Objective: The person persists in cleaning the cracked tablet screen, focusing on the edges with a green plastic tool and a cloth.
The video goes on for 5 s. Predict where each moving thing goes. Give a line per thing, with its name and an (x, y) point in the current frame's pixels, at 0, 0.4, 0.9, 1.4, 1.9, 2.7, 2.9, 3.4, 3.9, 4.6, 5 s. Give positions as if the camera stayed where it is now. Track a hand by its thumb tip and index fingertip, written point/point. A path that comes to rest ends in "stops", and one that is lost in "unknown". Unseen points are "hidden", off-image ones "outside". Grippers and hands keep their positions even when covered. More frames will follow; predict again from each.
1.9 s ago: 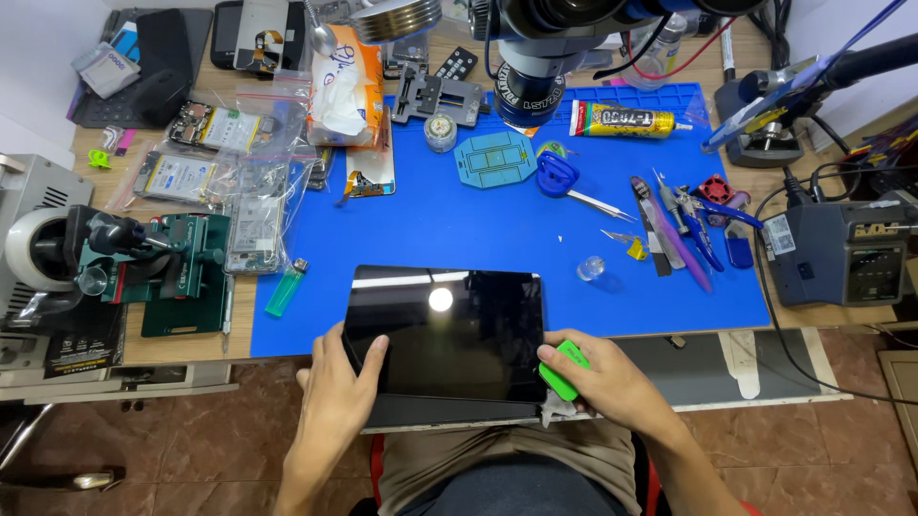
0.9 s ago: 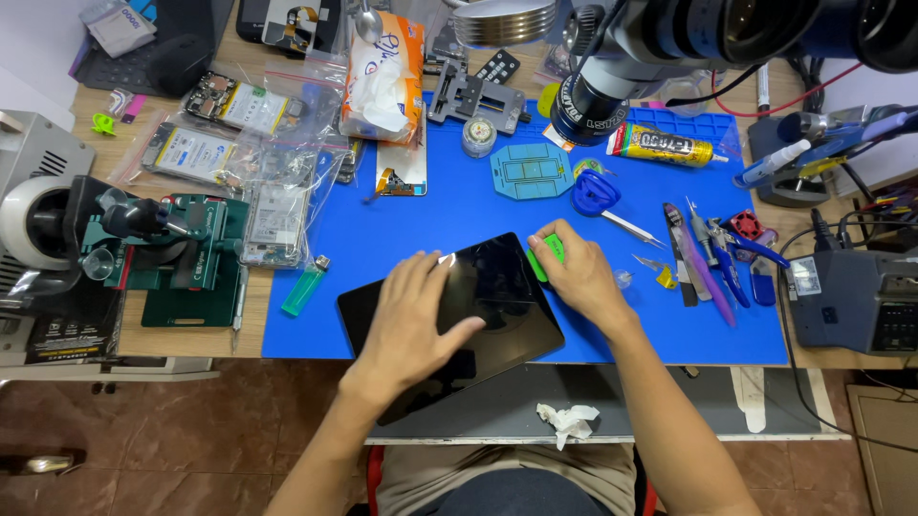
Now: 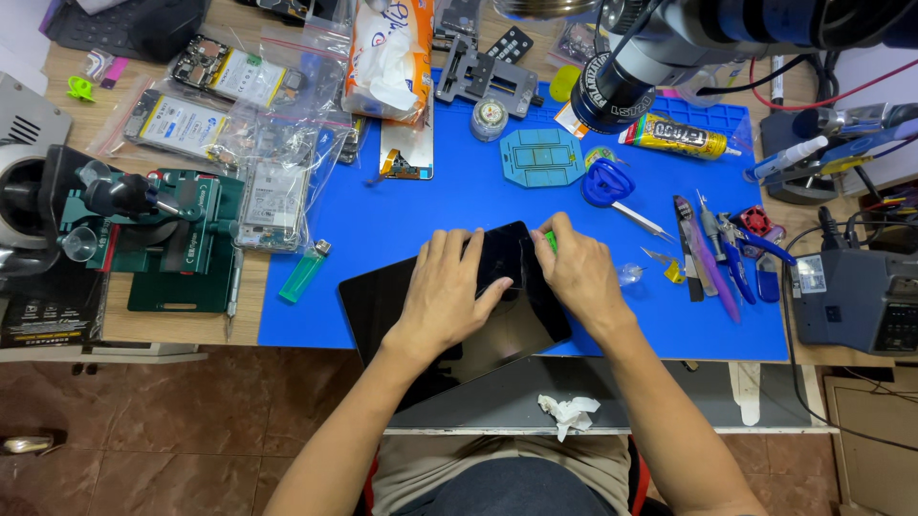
green plastic pry tool: (548, 244) (547, 241) (546, 237) (545, 232) (542, 230) (539, 225) (538, 225) (538, 222) (539, 230) (550, 239) (553, 236)
left hand: (509, 284)/(480, 235) (496, 260)/(483, 234) (489, 256)/(482, 235) (488, 258)/(484, 235) (489, 258)/(485, 235) (493, 262)/(485, 235) (494, 264)/(485, 236) (525, 290)/(484, 232) (544, 358)/(522, 293) (519, 346)/(469, 288) (343, 373)/(370, 353)
right hand: (534, 236)/(545, 236) (532, 231)/(543, 232) (532, 222)/(538, 223) (533, 218)/(535, 220) (531, 216)/(535, 218) (529, 208)/(533, 210) (528, 208)/(532, 210) (529, 211)/(533, 209) (530, 220)/(533, 219) (563, 215)/(576, 194) (614, 279)/(629, 265)

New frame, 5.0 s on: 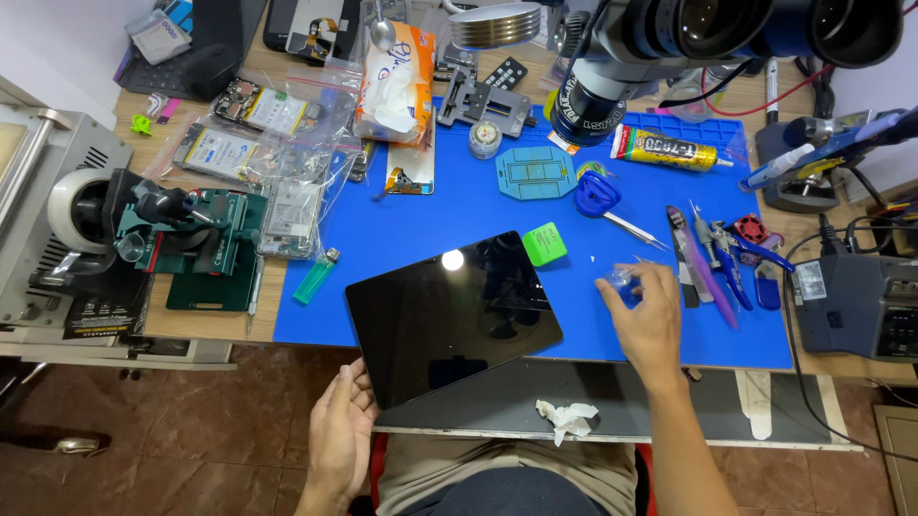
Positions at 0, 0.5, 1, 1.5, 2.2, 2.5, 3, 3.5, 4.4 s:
black tablet: (452, 320) (454, 326) (451, 327) (451, 326) (452, 322) (449, 318) (438, 303) stops
small clear plastic bottle: (622, 281) (586, 258) (560, 255) (559, 254) (596, 247) (587, 240) stops
left hand: (345, 369)/(371, 353) (369, 371)/(385, 352) (367, 371)/(384, 353) (367, 372)/(381, 353) (364, 376)/(362, 353) (356, 374)/(340, 355) (354, 353)/(323, 330) (517, 352)/(492, 311) (514, 350)/(487, 303)
right hand: (601, 283)/(616, 270) (580, 273)/(587, 247) (561, 268)/(560, 241) (560, 265)/(559, 239) (585, 258)/(600, 236) (600, 265)/(622, 247) (547, 244)/(556, 233) (529, 236)/(530, 241) (529, 228)/(531, 233)

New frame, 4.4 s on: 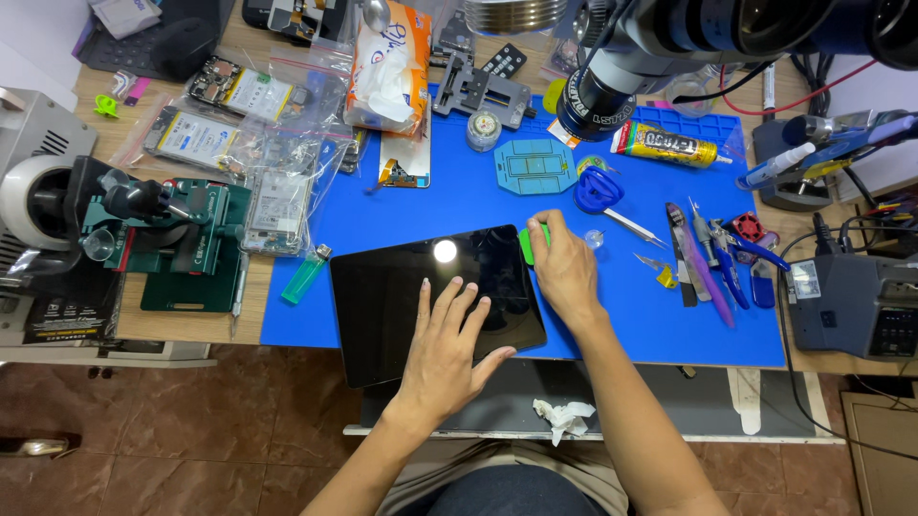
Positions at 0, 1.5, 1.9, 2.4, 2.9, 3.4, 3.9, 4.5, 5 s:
green plastic pry tool: (532, 245) (527, 230) (527, 233) (531, 236) (536, 253) (540, 270) (545, 289) (549, 299) (548, 298)
left hand: (515, 350)/(488, 301) (491, 236)/(490, 230) (495, 240)/(489, 229) (539, 347)/(522, 280) (529, 351)/(500, 309) stops
right hand: (532, 223)/(533, 227) (528, 205)/(533, 212) (529, 207)/(528, 216) (534, 210)/(532, 219) (538, 227)/(535, 239) (542, 245)/(540, 257) (549, 264)/(547, 274) (552, 274)/(552, 285) (551, 271)/(552, 283)

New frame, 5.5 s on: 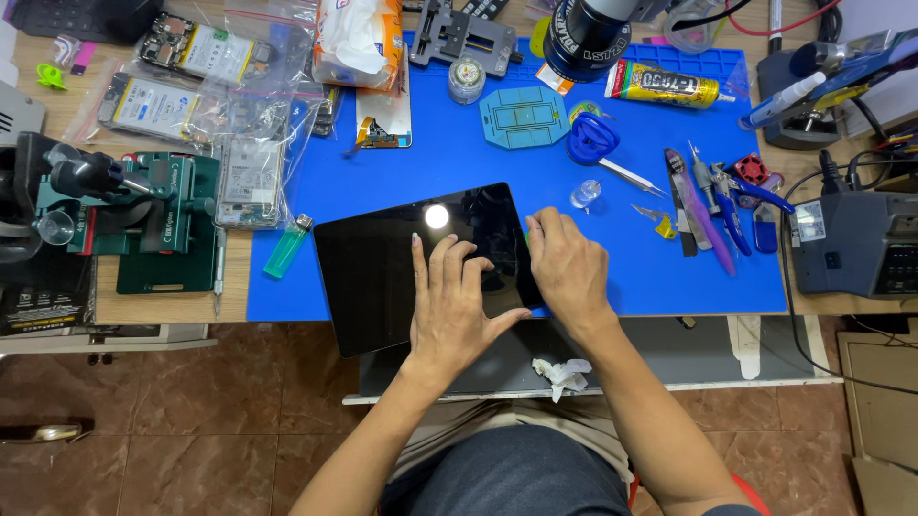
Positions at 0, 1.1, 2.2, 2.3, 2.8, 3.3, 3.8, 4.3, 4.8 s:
green plastic pry tool: hidden (531, 234) (528, 235) (529, 235) (542, 260) (546, 274) (550, 282) (554, 283) (609, 289)
left hand: (522, 314)/(486, 270) (524, 313)/(484, 270) (520, 313)/(485, 268) (520, 313)/(483, 269) (520, 312)/(483, 268) (519, 311)/(482, 267) (519, 311)/(482, 265) (520, 311)/(482, 264) (452, 250)/(410, 190)
right hand: (529, 220)/(539, 230) (527, 213)/(534, 222) (529, 214)/(535, 223) (527, 213)/(535, 222) (539, 233)/(543, 245) (543, 249)/(547, 260) (546, 258)/(549, 268) (551, 259)/(552, 269) (599, 275)/(598, 261)

